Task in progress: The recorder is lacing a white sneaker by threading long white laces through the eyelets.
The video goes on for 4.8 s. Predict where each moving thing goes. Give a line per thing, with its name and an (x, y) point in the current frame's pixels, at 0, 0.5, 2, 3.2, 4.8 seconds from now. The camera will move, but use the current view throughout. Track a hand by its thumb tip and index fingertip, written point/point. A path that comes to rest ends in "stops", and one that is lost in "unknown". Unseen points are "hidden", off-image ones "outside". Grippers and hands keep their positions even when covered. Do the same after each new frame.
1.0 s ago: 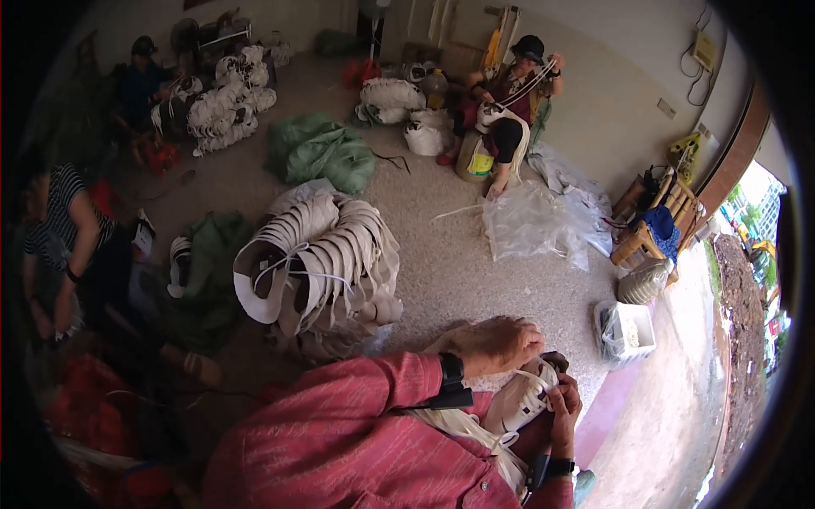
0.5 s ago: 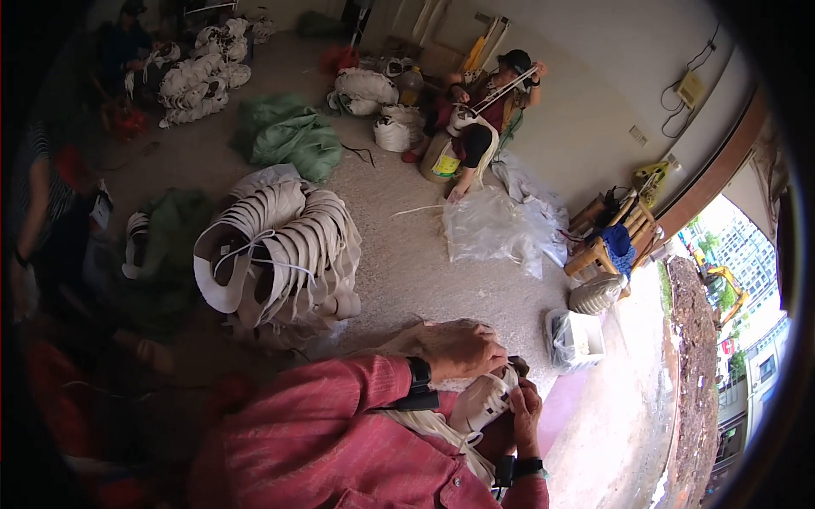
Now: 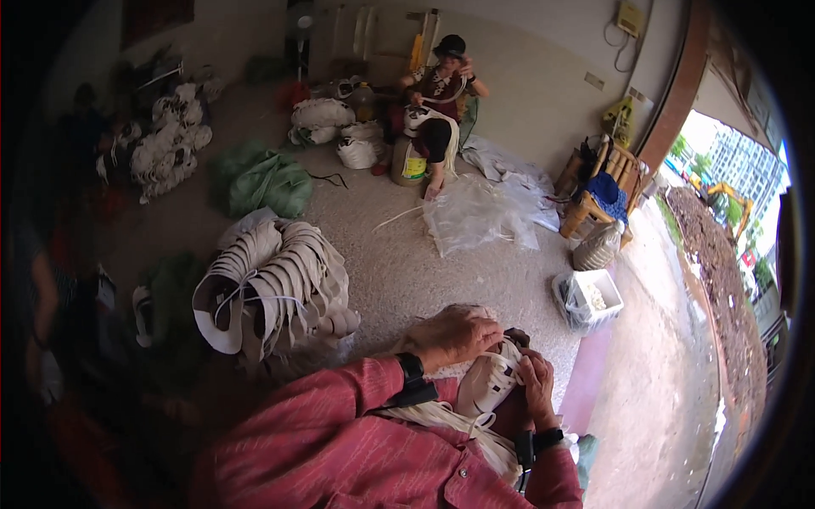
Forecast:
left hand: (500, 340)/(497, 335) (490, 337)/(491, 338) (488, 351)/(502, 345) (501, 363)/(495, 359) (484, 370)/(478, 369)
right hand: (527, 362)/(522, 356) (528, 366)/(522, 358) (532, 366)/(530, 362) (531, 353)/(528, 354) (512, 387)/(510, 383)

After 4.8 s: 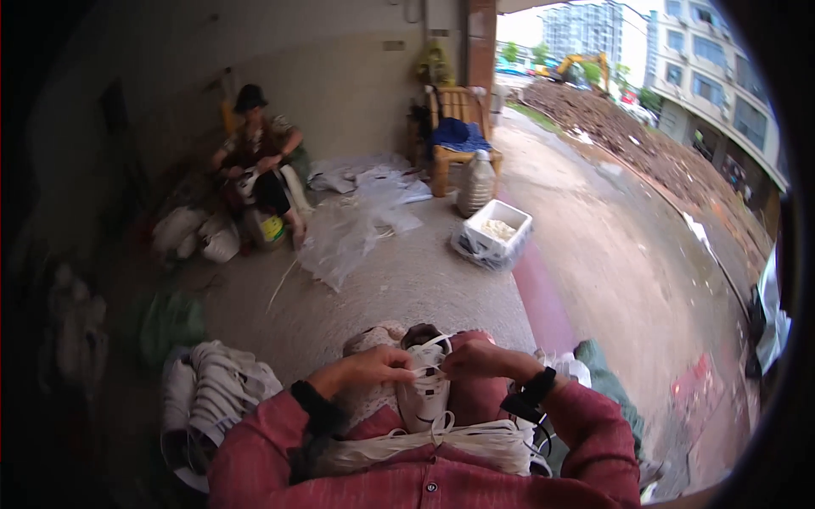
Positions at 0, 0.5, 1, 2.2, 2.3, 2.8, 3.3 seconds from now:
white shoelace: (432, 358) (433, 365) (437, 366) (430, 357) (429, 357) (433, 366) (456, 384)
left hand: (410, 381)/(405, 383) (414, 382)/(414, 377) (422, 376)/(416, 373) (408, 375)/(407, 382) (405, 376)/(405, 383) (397, 321)/(402, 317) (417, 320)/(419, 331)
right hand: (452, 375)/(448, 372) (454, 375)/(454, 367) (460, 379)/(462, 368) (458, 367)/(460, 366) (456, 371)/(458, 371) (457, 320)/(455, 322) (450, 337)/(438, 322)

